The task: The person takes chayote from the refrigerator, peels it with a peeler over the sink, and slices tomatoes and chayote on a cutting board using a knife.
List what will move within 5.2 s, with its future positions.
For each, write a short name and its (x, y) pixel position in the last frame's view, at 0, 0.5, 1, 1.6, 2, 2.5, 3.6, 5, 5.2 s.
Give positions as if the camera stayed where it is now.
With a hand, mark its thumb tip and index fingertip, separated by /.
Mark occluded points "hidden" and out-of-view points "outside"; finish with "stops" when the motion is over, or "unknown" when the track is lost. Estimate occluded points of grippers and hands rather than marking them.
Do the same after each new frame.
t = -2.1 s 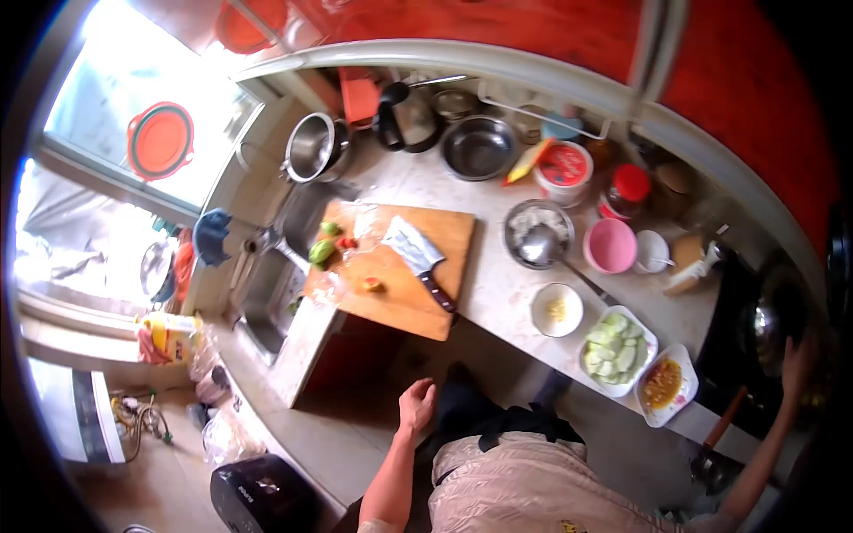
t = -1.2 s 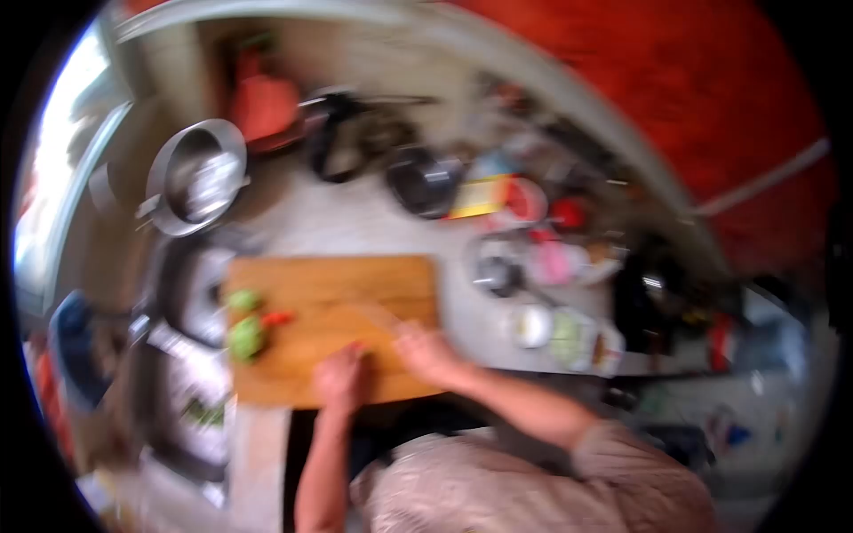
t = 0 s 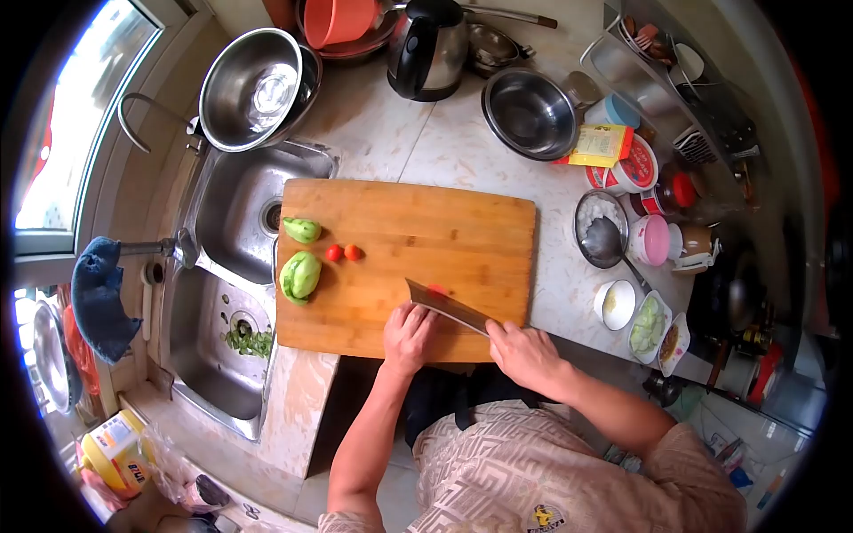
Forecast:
cleaver with dark handle: (452, 309) (465, 323) (458, 310) (456, 319) (449, 312) (451, 326) (446, 327) (465, 305) (469, 312)
cut red tomato piece: (435, 293) (432, 299) (436, 296) (441, 295) (439, 297) (436, 309) (437, 294) (448, 276) (448, 276)
small orange-red tomato: (353, 252) (353, 252) (353, 252) (353, 252) (353, 252) (353, 252) (353, 252) (364, 267) (429, 311)
left hand: (432, 324)/(434, 306) (428, 326)/(430, 311) (433, 322)/(434, 310) (433, 324)/(432, 314) (436, 325)/(434, 316) (426, 331)/(429, 319) (422, 334)/(428, 324) (382, 279)/(375, 265) (433, 318)/(428, 306)
right hand: (497, 345)/(499, 329) (509, 357)/(514, 344) (506, 338)/(510, 329) (506, 346)/(511, 338) (495, 338)/(498, 331) (497, 348)/(502, 340) (497, 351)/(504, 342) (500, 330)/(506, 330) (502, 337)/(508, 337)

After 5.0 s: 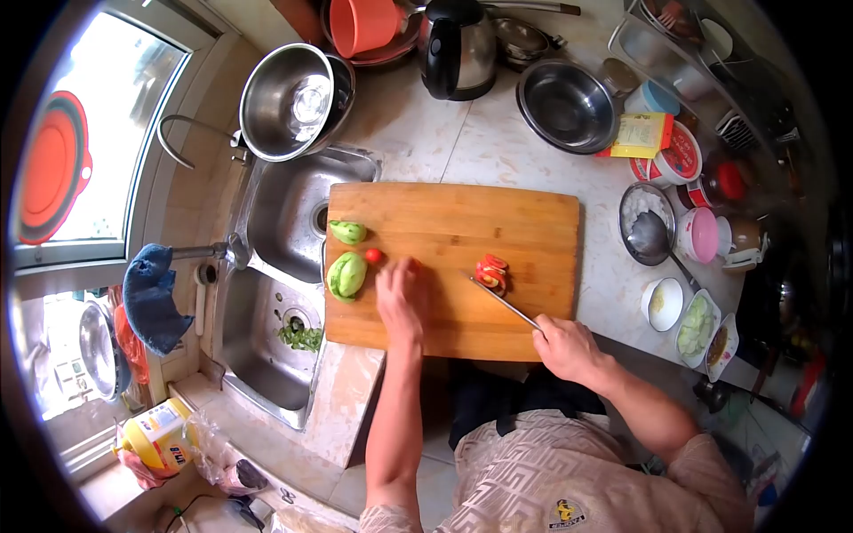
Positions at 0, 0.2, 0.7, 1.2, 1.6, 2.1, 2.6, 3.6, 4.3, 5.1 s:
cleaver with dark handle: (507, 304) (510, 311) (503, 330) (505, 332) (507, 299) (505, 305) (503, 317) (492, 322) (525, 313) (508, 332)
small orange-red tomato: (408, 266) (472, 310) (484, 315) (486, 315) (487, 278) hidden hidden hidden hidden hidden
small red tomato: (375, 256) (375, 256) (375, 256) (375, 256) (375, 256) (394, 262) (485, 304) (477, 311) hidden hidden
left hand: (424, 279)/(416, 265) (474, 317)/(469, 305) (468, 328)/(472, 321) (472, 329)/(473, 321) (467, 312)/(467, 303) (411, 268)/(412, 257) (475, 322)/(480, 310) (472, 328)/(474, 315) (490, 319)/(482, 315) (372, 326)/(369, 319)
right hand: (539, 330)/(546, 330) (541, 338)/(547, 337) (546, 355)/(553, 348) (550, 352)/(556, 346) (544, 327)/(549, 325) (540, 334)/(544, 335) (545, 344)/(552, 342) (536, 343)/(543, 339) (559, 326)/(546, 304) (546, 356)/(546, 342)

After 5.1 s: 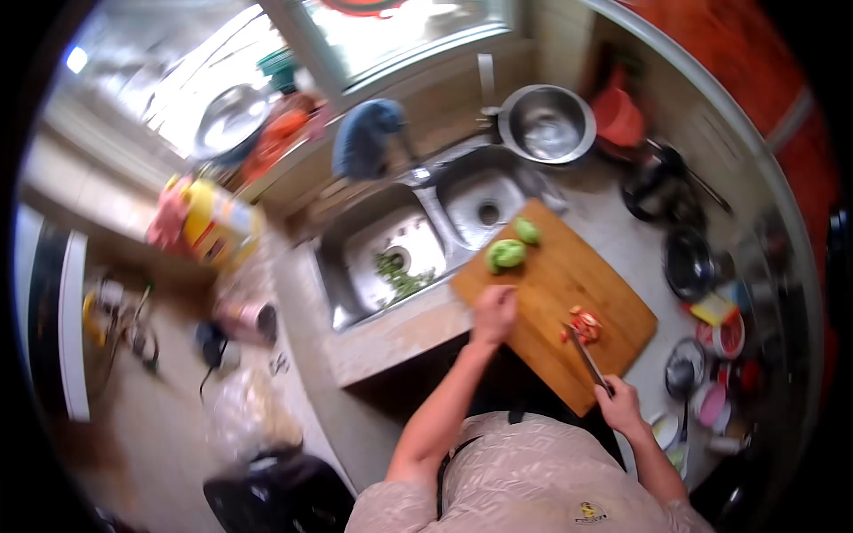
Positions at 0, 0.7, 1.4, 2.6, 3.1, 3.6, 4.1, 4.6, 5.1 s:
cleaver with dark handle: (588, 358) (585, 354) (588, 351) (581, 347) (572, 347) (561, 353) (568, 333) (558, 351) (562, 348)
smaller peeled chayote piece: (526, 232) (535, 271) (543, 314) (541, 337) (548, 336) (549, 335) (547, 340) stops
left hand: (515, 294)/(514, 288) (533, 237)/(542, 228) (543, 307)/(541, 294) (535, 343)/(540, 324) (539, 343)/(548, 334) (544, 349)/(548, 341) (541, 349)/(554, 339) (538, 354)/(550, 346) (541, 355)/(547, 348)
right hand: (600, 388)/(603, 382) (590, 385)/(593, 384) (593, 381)/(596, 377) (593, 376)/(594, 370) (588, 378)/(591, 370) (580, 388)/(586, 380) (584, 363)/(587, 364) (580, 374)/(584, 376) (583, 375)/(589, 377)

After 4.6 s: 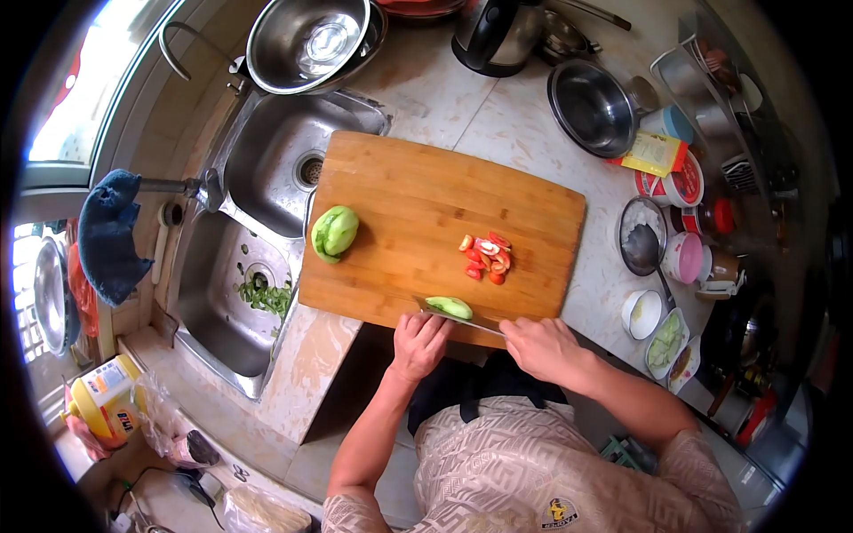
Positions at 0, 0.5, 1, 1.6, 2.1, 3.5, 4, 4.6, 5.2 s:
cleaver with dark handle: (467, 321) (468, 322) (468, 319) (476, 291) (497, 281) (500, 316) (500, 311) (477, 310) (473, 315)
smaller peeled chayote piece: (449, 308) (451, 306) (452, 291) (457, 283) (460, 299) (461, 304) (459, 301) (450, 297) (449, 297)
left hand: (445, 332)/(453, 320) (449, 330)/(451, 322) (447, 324)/(453, 318) (455, 306)/(458, 289) (458, 323)/(457, 284) (476, 319)/(448, 287) (469, 315)/(443, 285) (453, 325)/(453, 312) (453, 327)/(448, 316)
right hand: (510, 338)/(517, 335) (515, 344)/(523, 340) (512, 339)/(517, 335) (526, 316)/(532, 315) (535, 317)/(540, 314) (527, 351)/(527, 336) (526, 342)/(525, 328) (513, 343)/(521, 341) (514, 348)/(525, 348)

